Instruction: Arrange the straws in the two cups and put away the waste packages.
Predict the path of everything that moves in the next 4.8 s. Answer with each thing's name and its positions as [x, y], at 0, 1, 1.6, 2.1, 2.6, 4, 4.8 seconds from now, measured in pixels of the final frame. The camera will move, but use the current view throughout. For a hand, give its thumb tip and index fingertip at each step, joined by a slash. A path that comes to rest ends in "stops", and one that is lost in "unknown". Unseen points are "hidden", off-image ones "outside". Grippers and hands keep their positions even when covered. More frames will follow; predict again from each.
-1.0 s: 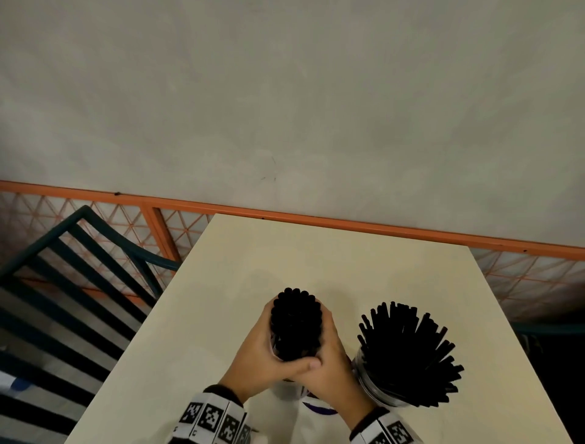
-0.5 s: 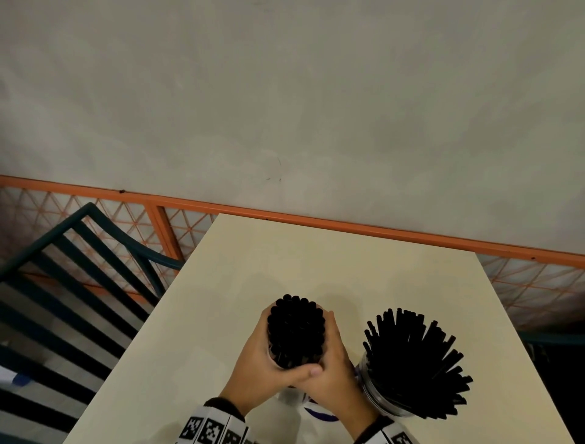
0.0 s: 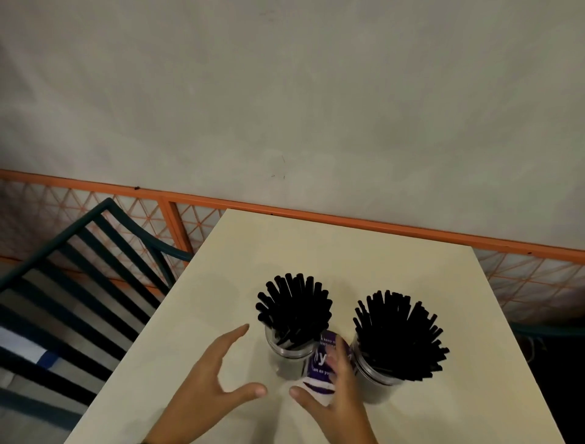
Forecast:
left hand: [267, 397]/[251, 322] outside outside outside outside outside outside
right hand: [291, 397]/[335, 332] outside outside outside unknown

